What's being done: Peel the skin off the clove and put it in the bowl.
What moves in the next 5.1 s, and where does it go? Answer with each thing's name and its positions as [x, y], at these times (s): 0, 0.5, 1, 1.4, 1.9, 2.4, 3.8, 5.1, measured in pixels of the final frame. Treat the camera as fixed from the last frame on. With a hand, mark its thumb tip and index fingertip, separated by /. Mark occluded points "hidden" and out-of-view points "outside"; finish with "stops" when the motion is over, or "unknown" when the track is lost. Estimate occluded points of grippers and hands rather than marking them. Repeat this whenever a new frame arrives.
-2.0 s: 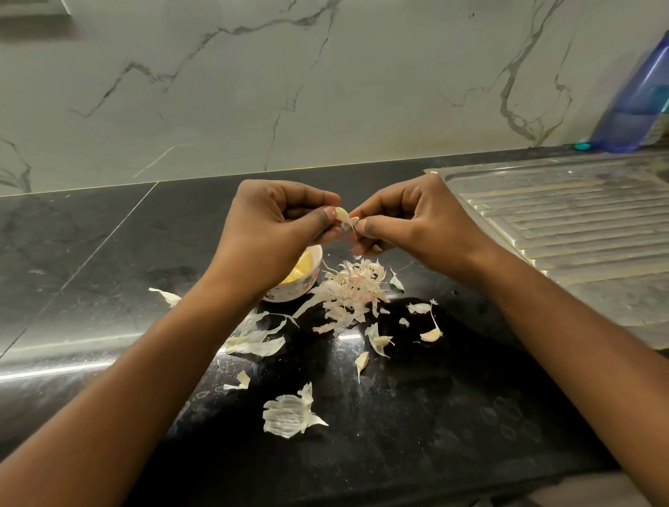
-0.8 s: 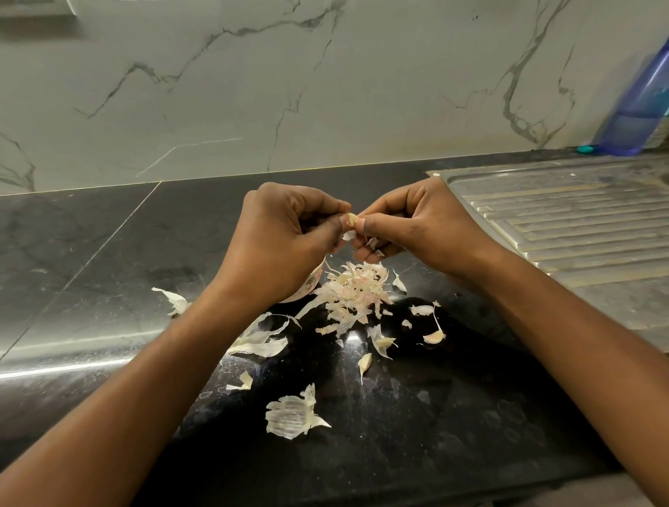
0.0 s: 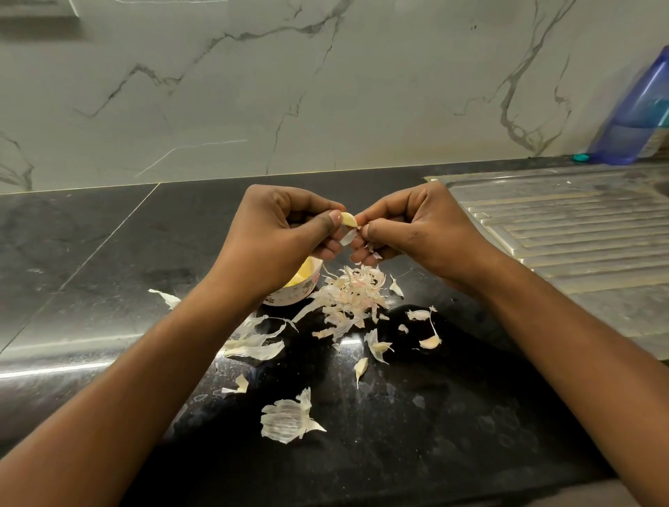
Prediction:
left hand: [331, 219]/[338, 213] [333, 221]/[340, 213] [334, 223]/[343, 216] [342, 215]/[342, 230] [330, 237]/[333, 213] [340, 235]/[334, 199] [348, 238]/[345, 216] [348, 242]/[344, 218]
right hand: [370, 230]/[358, 230] [368, 222]/[362, 229] [367, 230]/[360, 233] [364, 227]/[359, 229] [370, 226]/[364, 215] [358, 230]/[351, 214] [358, 229]/[354, 234] [362, 228]/[355, 230]

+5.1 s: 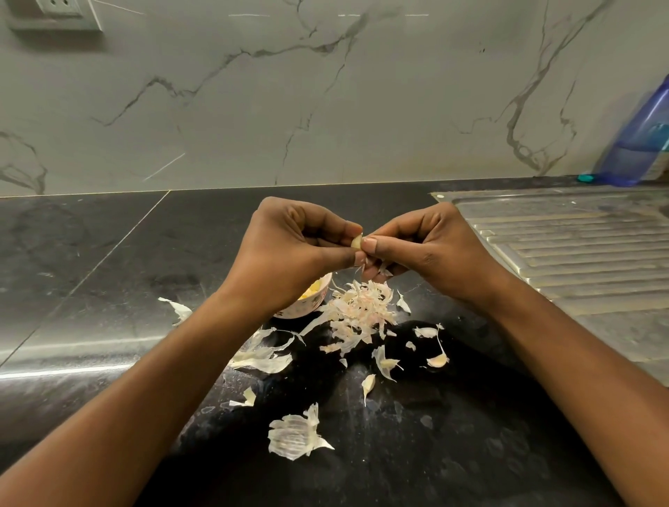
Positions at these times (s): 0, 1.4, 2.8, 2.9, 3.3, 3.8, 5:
garlic clove: [358, 243] [360, 244] [354, 249] [354, 246] [354, 250] [356, 254] [349, 257]
left hand: [358, 258]/[355, 233] [359, 261]/[358, 235] [341, 253]/[350, 241] [342, 249]/[350, 238] [344, 252]/[353, 243] [346, 257]/[353, 248] [346, 258]/[355, 236]
right hand: [372, 245]/[365, 246] [373, 247]/[367, 245] [389, 222]/[386, 229] [390, 222]/[391, 229] [377, 256]/[368, 247] [369, 256]/[367, 252] [383, 246]/[384, 250]

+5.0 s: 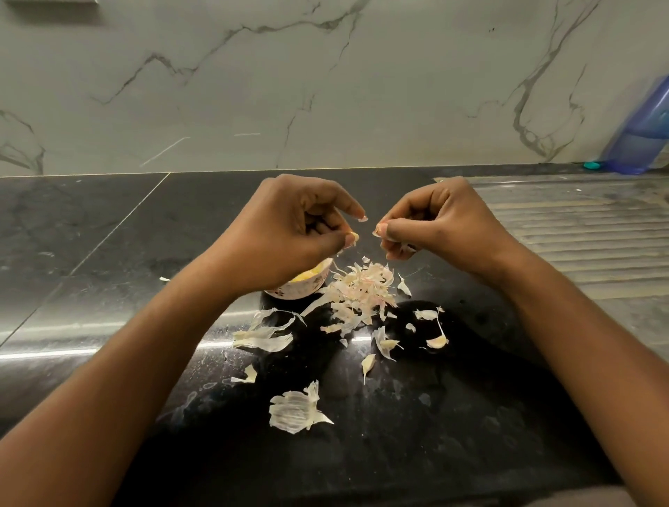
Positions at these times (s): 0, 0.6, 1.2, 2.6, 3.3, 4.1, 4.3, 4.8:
garlic clove with a thin stem: [437, 342] [437, 342] [437, 342] [427, 317] [369, 233] [368, 216] [368, 218] [366, 223]
left hand: [347, 239]/[357, 217] [303, 234]/[304, 236] [312, 216]/[312, 221] [424, 310]/[439, 309] [361, 226]/[361, 219] [354, 222]/[361, 214] [356, 225]/[362, 213] [352, 225]/[362, 219]
right hand: [385, 228]/[386, 233] [380, 249]/[372, 245] [380, 256]/[375, 251] [386, 240]/[404, 254] [384, 238]/[378, 227] [378, 223]/[375, 221] [380, 220]/[374, 221] [377, 225]/[372, 227]

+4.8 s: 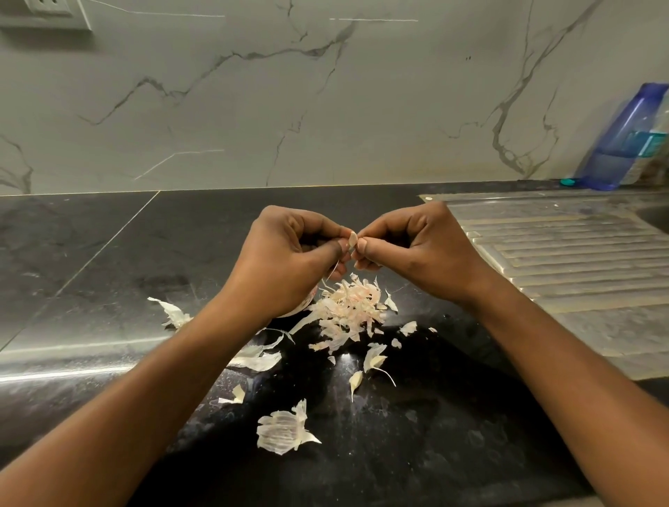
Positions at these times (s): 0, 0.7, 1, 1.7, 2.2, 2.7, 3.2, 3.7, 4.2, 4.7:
garlic clove with a thin stem: [352, 241] [353, 244] [353, 245] [357, 237] [355, 238] [352, 243] [355, 246] [355, 236] [348, 222] [351, 236]
left hand: [338, 244]/[348, 238] [345, 248]/[352, 239] [344, 247]/[351, 240] [342, 245]/[349, 237] [348, 250]/[349, 236] [350, 250]/[353, 234] [352, 253]/[357, 239] [352, 253]/[359, 233] [340, 236]/[347, 228] [353, 249]/[352, 235]
right hand: [362, 244]/[358, 246] [366, 243]/[359, 244] [364, 244]/[359, 244] [366, 235]/[364, 237] [363, 235]/[361, 237] [365, 241]/[360, 244] [366, 242]/[361, 245] [370, 233]/[364, 236] [381, 224]/[377, 230] [370, 239]/[360, 240]

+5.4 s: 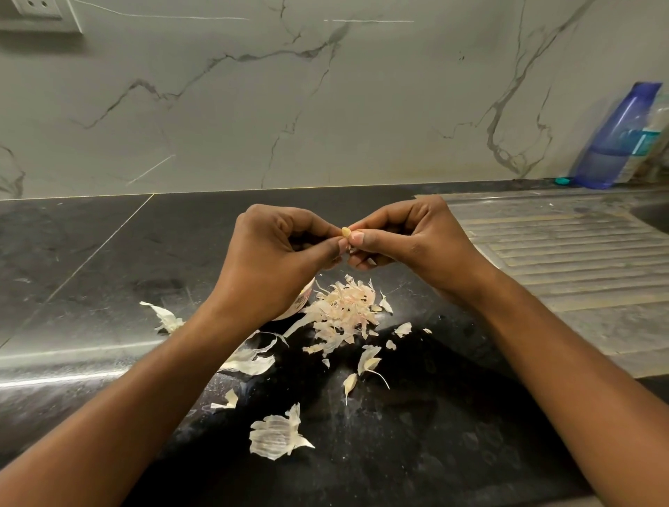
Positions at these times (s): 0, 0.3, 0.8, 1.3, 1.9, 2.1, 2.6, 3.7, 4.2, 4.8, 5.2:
garlic clove with a thin stem: [346, 233] [348, 233] [347, 232] [349, 229] hidden hidden hidden [345, 230] [343, 234] [343, 254] [339, 252]
left hand: [345, 245]/[344, 233] [342, 244]/[344, 233] [341, 242]/[343, 233] [337, 241]/[340, 234] [330, 237]/[333, 231] [328, 247]/[329, 230] [322, 240]/[320, 230] [335, 245]/[338, 227] [331, 237]/[335, 230] [335, 256]/[337, 251] [325, 255]/[334, 252]
right hand: [359, 239]/[352, 233] [362, 237]/[354, 233] [362, 238]/[353, 232] [363, 235]/[355, 229] [359, 237]/[350, 235] [363, 243]/[355, 238] [314, 329]/[332, 325] [359, 236]/[354, 243] [354, 246]/[353, 249] [353, 259]/[360, 269] [350, 254]/[355, 262]

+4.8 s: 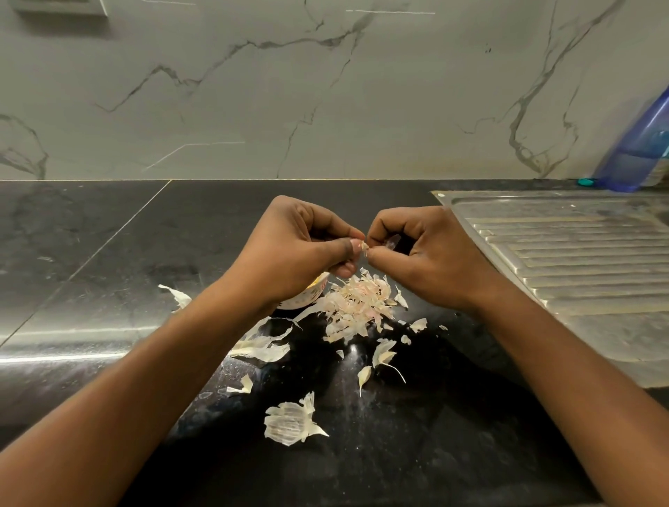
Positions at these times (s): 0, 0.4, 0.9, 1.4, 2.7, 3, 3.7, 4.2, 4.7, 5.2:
right hand: [371, 252]/[379, 262] [369, 247]/[374, 255] [367, 254]/[367, 253] [369, 253]/[365, 263] [367, 245]/[367, 253] [381, 233]/[380, 238] [371, 254]/[368, 249] [367, 256]/[365, 259] [367, 255]/[365, 257] [374, 244]/[367, 247]

